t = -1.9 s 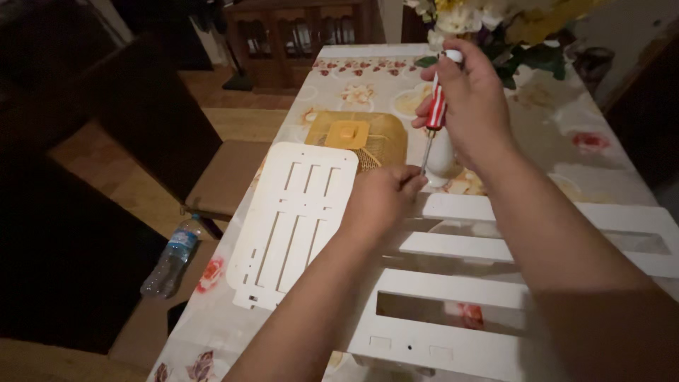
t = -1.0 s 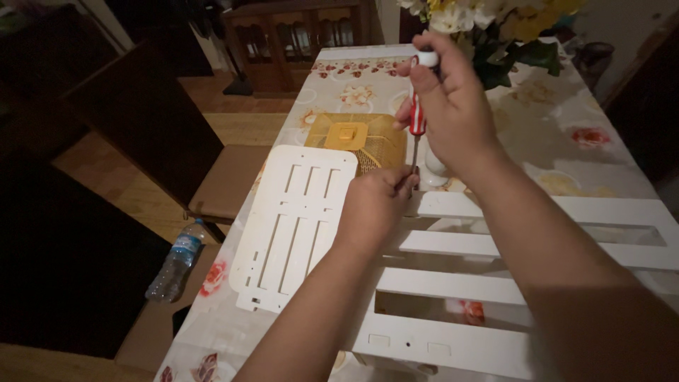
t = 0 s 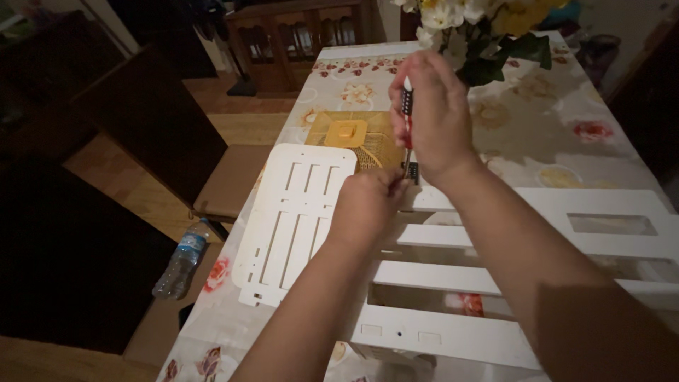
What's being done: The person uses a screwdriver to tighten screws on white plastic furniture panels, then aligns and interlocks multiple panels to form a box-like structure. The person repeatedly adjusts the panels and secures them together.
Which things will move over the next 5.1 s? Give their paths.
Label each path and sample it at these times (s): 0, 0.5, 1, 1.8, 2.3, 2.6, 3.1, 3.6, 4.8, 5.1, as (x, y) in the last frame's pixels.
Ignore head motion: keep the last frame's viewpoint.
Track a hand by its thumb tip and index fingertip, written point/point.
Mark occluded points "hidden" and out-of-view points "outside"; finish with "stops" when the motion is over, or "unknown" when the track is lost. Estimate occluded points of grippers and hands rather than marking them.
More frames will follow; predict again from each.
red and white handled screwdriver: (407, 129) (403, 137) (396, 149) (412, 149) (408, 139) (407, 143) (410, 132) (401, 151) (406, 140) (409, 140)
left hand: (409, 181)/(405, 176) (411, 185)/(407, 179) (406, 190)/(396, 189) (410, 193)/(401, 192) (406, 188)/(400, 187) (412, 192)/(400, 191) (410, 185)/(404, 183) (412, 189)/(403, 186) (412, 194)/(401, 192) (409, 197)/(397, 195)
right hand: (419, 64)/(404, 85) (390, 79)/(368, 89) (414, 134)/(392, 123) (422, 139)/(408, 128) (394, 112)/(432, 122) (417, 128)/(394, 132) (393, 96)/(437, 102) (394, 128)/(360, 103) (407, 115)/(381, 117) (379, 91)/(417, 58)

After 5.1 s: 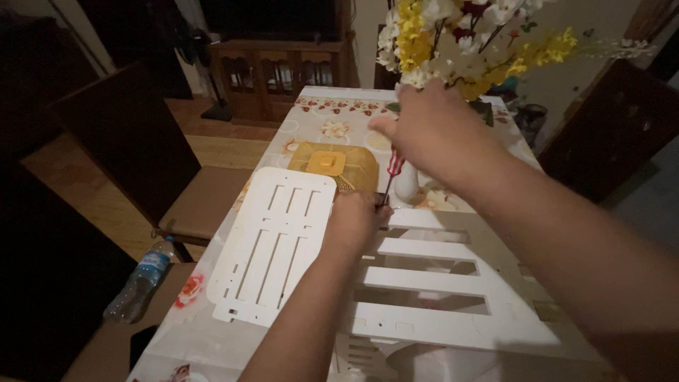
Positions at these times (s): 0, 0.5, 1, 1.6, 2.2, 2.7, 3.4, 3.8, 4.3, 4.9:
red and white handled screwdriver: (396, 162) (395, 168) (395, 172) (396, 170) (397, 173) (390, 179) (395, 159) (403, 162) (397, 163) (392, 163)
right hand: (376, 122)/(405, 101) (396, 154)/(368, 152) (386, 169)/(370, 139) (393, 139)/(404, 141) (386, 145)/(418, 126) (397, 158)/(364, 112) (395, 142)/(390, 112) (392, 109)/(384, 116) (403, 148)/(382, 126) (389, 132)/(395, 126)

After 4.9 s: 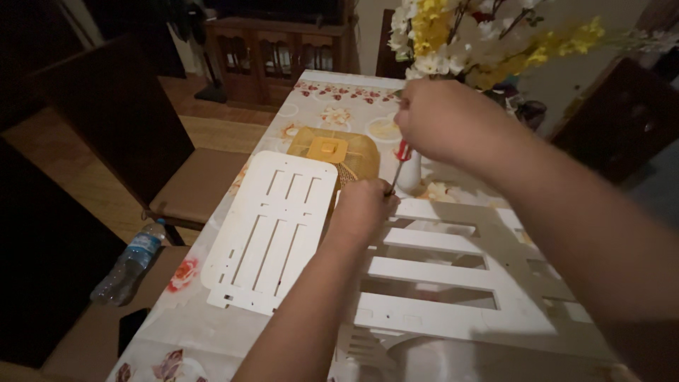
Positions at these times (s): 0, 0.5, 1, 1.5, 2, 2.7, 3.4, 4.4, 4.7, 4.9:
right hand: (402, 117)/(408, 111) (378, 124)/(384, 94) (413, 134)/(395, 132) (400, 122)/(412, 99) (383, 146)/(366, 96) (401, 151)/(379, 118) (419, 142)/(405, 142) (398, 121)/(432, 98) (416, 133)/(395, 119) (415, 130)/(391, 132)

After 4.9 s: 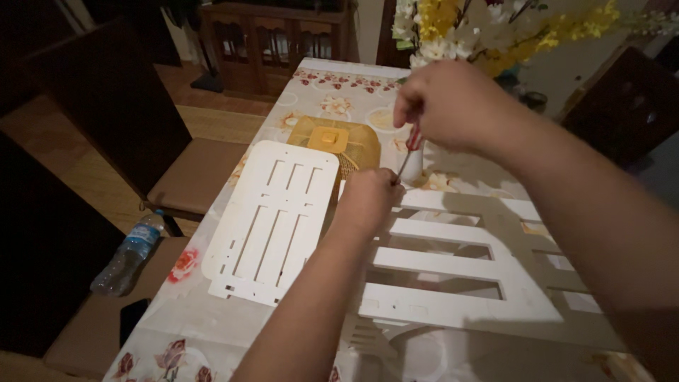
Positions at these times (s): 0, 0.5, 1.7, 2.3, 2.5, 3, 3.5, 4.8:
red and white handled screwdriver: (414, 138) (407, 138) (406, 127) (452, 207) (413, 266) outside outside outside
left hand: (402, 190)/(396, 186) (390, 189)/(389, 182) (392, 183)/(382, 185) (371, 172)/(366, 172) (322, 204)/(324, 205) outside outside outside/(263, 352)
right hand: (424, 116)/(399, 117) (406, 119)/(380, 86) (402, 93)/(416, 75) (464, 224)/(465, 215) (411, 289)/(398, 276) outside outside outside

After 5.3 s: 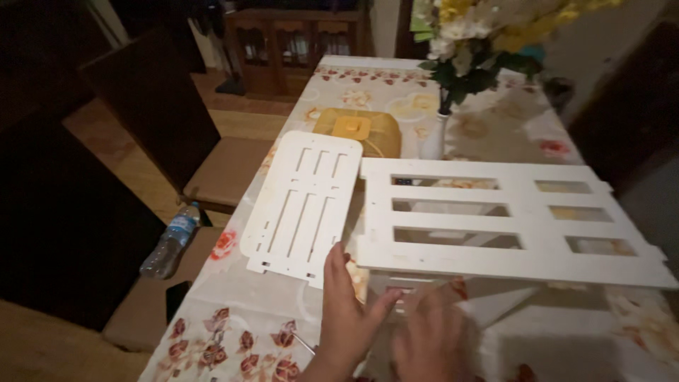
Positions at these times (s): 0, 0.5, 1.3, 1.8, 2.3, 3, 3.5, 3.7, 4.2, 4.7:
white slotted shelf assembly: (493, 228) (481, 225) (480, 223) (481, 224) (471, 231) (460, 261) (450, 254) (459, 256) (443, 263) (441, 278)
plain white rectangular panel: hidden hidden hidden hidden (510, 315) (531, 320) (520, 305) (517, 296) (509, 293) (519, 297)
left hand: (395, 295)/(339, 247) (448, 284)/(355, 254) (433, 275)/(352, 263) (431, 278)/(353, 261) (416, 303)/(370, 263) (440, 300)/(371, 246) (447, 261)/(384, 230) (444, 262)/(385, 229) (389, 340)/(352, 285) (387, 327)/(374, 280)
right hand: (400, 336)/(409, 297) (459, 271)/(441, 221) (466, 261)/(428, 225) (486, 264)/(481, 221) (515, 265)/(488, 222) (506, 224)/(508, 211) (505, 235)/(520, 201) (527, 287)/(546, 263) (490, 363)/(505, 345) (520, 350)/(535, 340)

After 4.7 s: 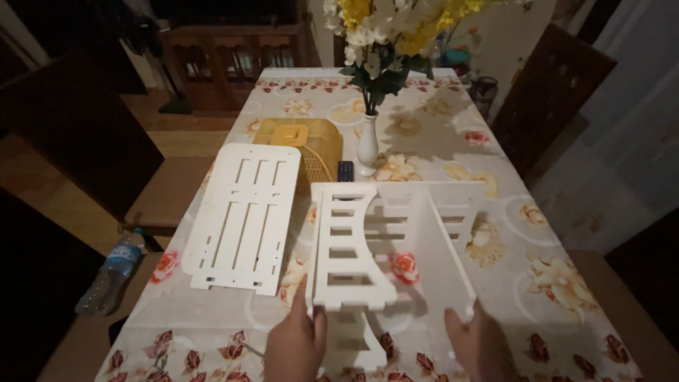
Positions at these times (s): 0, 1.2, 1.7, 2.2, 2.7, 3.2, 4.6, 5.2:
white slotted shelf assembly: (377, 260) (379, 262) (376, 255) (374, 252) (380, 253) (380, 245) stops
plain white rectangular panel: (440, 265) (443, 247) (436, 237) (439, 229) (454, 211) (511, 131) (238, 227) (243, 230)
left hand: (322, 311)/(306, 269) (329, 183)/(318, 196) (357, 191)/(314, 183) (334, 212)/(312, 185) (339, 211)/(311, 186) (337, 193)/(304, 175) (199, 263)/(201, 255) (207, 266)/(197, 255)
right hand: (450, 314)/(464, 302) (433, 202)/(440, 197) (452, 218)/(453, 172) (453, 190)/(438, 154) (460, 170)/(454, 149) (550, 130)/(569, 107) (248, 268)/(259, 242) (265, 268)/(283, 245)

